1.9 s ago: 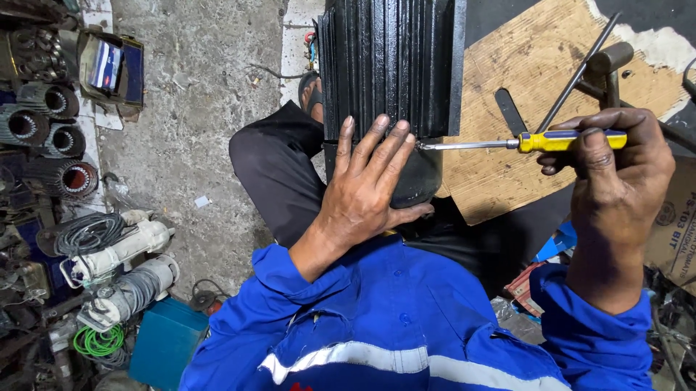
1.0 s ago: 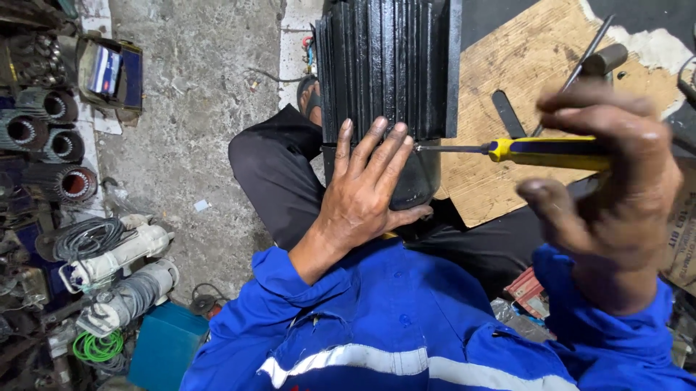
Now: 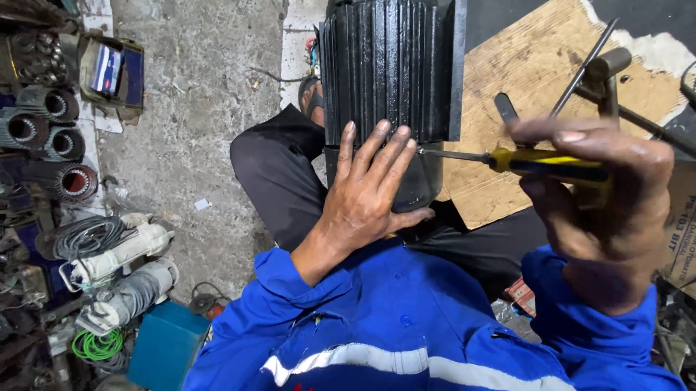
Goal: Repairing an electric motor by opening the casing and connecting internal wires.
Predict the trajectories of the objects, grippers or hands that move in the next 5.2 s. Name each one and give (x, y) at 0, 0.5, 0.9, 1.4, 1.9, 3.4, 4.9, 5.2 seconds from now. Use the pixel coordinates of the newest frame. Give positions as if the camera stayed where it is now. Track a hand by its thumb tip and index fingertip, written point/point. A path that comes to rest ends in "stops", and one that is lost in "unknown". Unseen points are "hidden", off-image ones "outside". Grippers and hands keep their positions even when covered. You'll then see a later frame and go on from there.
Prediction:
black electric motor with pulley: (391, 92) (389, 94) (389, 91) (389, 93) (390, 92) (376, 91) (400, 71) (404, 74)
yellow-handled screwdriver: (509, 160) (512, 162) (512, 164) (509, 167) (512, 167) (551, 56) stops
small metal screw: hidden hidden hidden hidden hidden hidden (643, 68) (659, 66)
left hand: (431, 212)/(411, 145) (432, 215)/(413, 146) (433, 214)/(411, 145) (432, 214)/(412, 146) (433, 215)/(412, 146) (427, 221)/(400, 163) (439, 209)/(413, 147) (440, 214)/(416, 151)
right hand: (522, 184)/(571, 132) (532, 177)/(585, 123) (537, 188)/(582, 130) (515, 192)/(588, 133) (539, 176)/(614, 140) outside (645, 73)/(652, 61) (659, 70)/(670, 55)

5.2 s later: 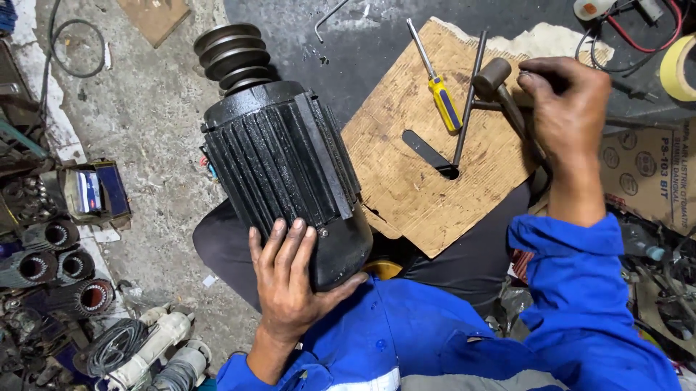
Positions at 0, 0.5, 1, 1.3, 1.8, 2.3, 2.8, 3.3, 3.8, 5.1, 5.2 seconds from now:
black electric motor with pulley: (283, 165) (283, 166) (278, 177) (280, 186) (266, 202) (266, 197) (270, 207) (251, 183) (276, 187) (290, 200) (293, 195)
yellow-handled screwdriver: (436, 84) (436, 84) (436, 84) (450, 87) (416, 84) stops
thin black T-handle wrench: (470, 103) (470, 103) (471, 103) (533, 110) (468, 84) stops
heavy rusty double-ended socket wrench: (515, 117) (515, 117) (515, 117) (515, 117) (544, 69) (549, 88) (551, 94) (530, 131) stops
small metal screw: (524, 74) (490, 133) hidden hidden hidden hidden hidden hidden hidden (311, 252) (323, 244)
left hand: (364, 274)/(312, 232) (363, 275)/(310, 227) (365, 276)/(313, 226) (365, 278)/(313, 230) (353, 292)/(304, 241) (332, 275)/(311, 266) (312, 286)/(294, 271) (186, 238)/(215, 211) (226, 206)/(235, 183) (260, 219)/(259, 184) (252, 218)/(262, 182)
right hand: (526, 77)/(528, 62) (492, 144)/(494, 131) (425, 143)/(425, 143) (436, 112)/(438, 115) (513, 104)/(511, 111) (547, 117)/(545, 121) (549, 123)/(549, 109) (380, 166)/(381, 162) (274, 205)/(281, 198) (306, 257)/(314, 243) (317, 252)/(326, 239)

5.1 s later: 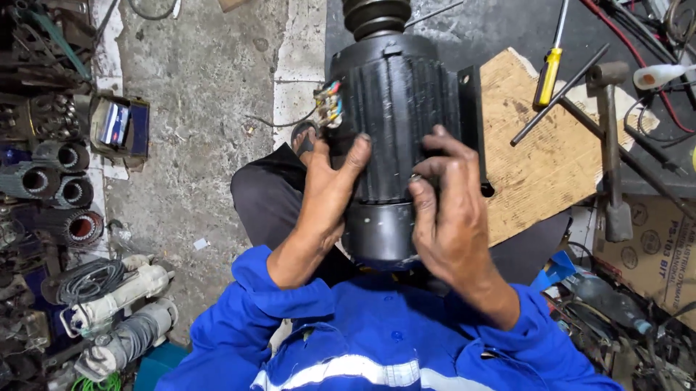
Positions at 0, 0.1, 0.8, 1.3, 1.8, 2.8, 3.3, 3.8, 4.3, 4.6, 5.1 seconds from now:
black electric motor with pulley: (397, 133) (400, 129) (428, 133) (443, 134) (449, 153) (440, 143) (458, 124) (463, 121) (453, 131) (418, 166) (418, 169)
small metal screw: (414, 177) (428, 172) (478, 168) (500, 161) hidden hidden hidden (526, 223) hidden hidden hidden
left hand: (363, 143)/(348, 123) (351, 142)/(350, 123) (395, 163)/(363, 120) (367, 169)/(371, 148) (430, 254)/(396, 184) (410, 242)/(385, 181) (403, 15)/(414, 41) (448, 16)/(459, 27) (410, 37)/(403, 36) (322, 105)/(320, 112) (303, 143)/(321, 140)
right hand: (412, 178)/(415, 172) (423, 176)/(428, 171) (478, 171)/(478, 163) (502, 165)/(500, 161) (502, 204)/(508, 200) (517, 206)/(519, 199) (516, 230)/(508, 220) (519, 230)/(526, 224) (542, 230)/(542, 223) (572, 180)/(570, 178) (566, 111)/(571, 100)

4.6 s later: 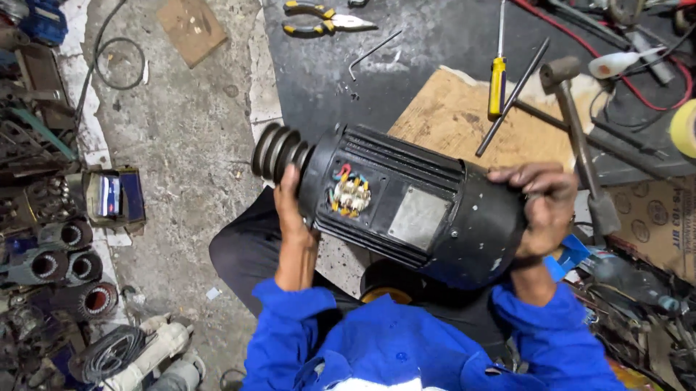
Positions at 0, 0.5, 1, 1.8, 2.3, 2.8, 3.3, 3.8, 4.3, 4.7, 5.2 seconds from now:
black electric motor with pulley: (391, 201) (395, 200) (392, 200) (385, 196) (389, 194) (389, 202) (386, 205) (387, 193) (402, 151) (412, 127) (416, 99)
thin black T-handle wrench: (513, 98) (513, 98) (524, 64) (620, 165) stops
metal hex key: (373, 51) (373, 51) (373, 51) (344, 59) (422, 63) (422, 63) (422, 63) (422, 63) (422, 63) hidden hidden
small metal screw: hidden hidden hidden hidden hidden hidden (519, 196) (526, 172) hidden hidden hidden
left hand: (291, 159)/(292, 160) (279, 196)/(297, 188) (301, 226)/(266, 207) (389, 244)/(353, 191) (399, 247)/(378, 225) (419, 275)/(404, 241) (411, 279)/(403, 245) (420, 257)/(407, 223) (436, 171)/(423, 136) (465, 107)/(444, 87) (475, 55)/(455, 44)
right hand: (534, 195)/(533, 192) (517, 128)/(519, 118) (497, 123)/(490, 118) (380, 52)/(380, 49) (524, 185)/(527, 179) (519, 205)/(526, 201) (521, 201)/(527, 195) (531, 176)/(529, 171) (563, 115)/(554, 108) (570, 145)/(568, 143) (560, 119)/(553, 108)

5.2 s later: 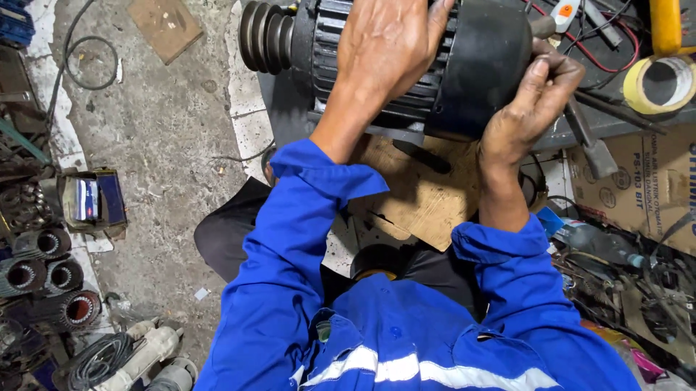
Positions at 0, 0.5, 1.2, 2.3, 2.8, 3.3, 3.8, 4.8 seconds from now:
left hand: (449, 2)/outside outside (454, 121)/(424, 70) (443, 110)/(440, 86) (444, 108)/(436, 84) stops
right hand: (544, 67)/(537, 56) (541, 61)/(538, 50) (519, 59)/(528, 38) (510, 70)/(515, 64) (454, 90)/(457, 89) (449, 93)/(452, 91) (460, 94)/(461, 90) (479, 109)/(482, 101)

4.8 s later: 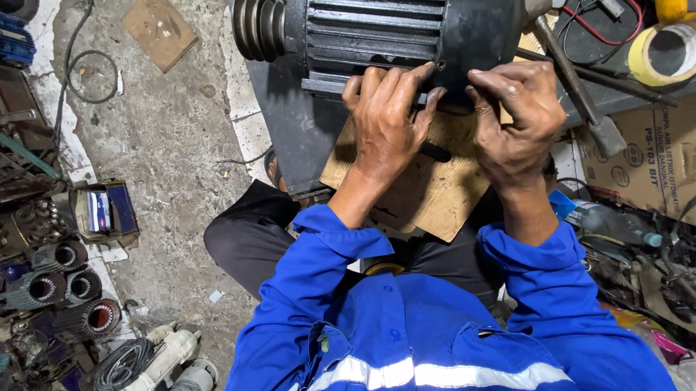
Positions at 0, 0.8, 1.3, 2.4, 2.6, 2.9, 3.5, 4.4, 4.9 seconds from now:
small metal screw: hidden hidden hidden (448, 152) (446, 149) (442, 142) (439, 131) (437, 71) hidden
left hand: (438, 87)/(428, 61) (437, 87)/(427, 62) (435, 87)/(427, 62) (442, 160)/(450, 149) (438, 160)/(446, 151) (431, 155)/(441, 146) (433, 145)/(439, 142) (434, 90)/(415, 68) (414, 102)/(419, 65)
right hand: (469, 86)/(471, 77) (472, 79)/(456, 67) (466, 70)/(451, 60) (452, 159)/(449, 154) (451, 166)/(451, 149) (451, 154)/(448, 141) (447, 141)/(441, 131) (452, 70)/(443, 62) (442, 74)/(444, 73)

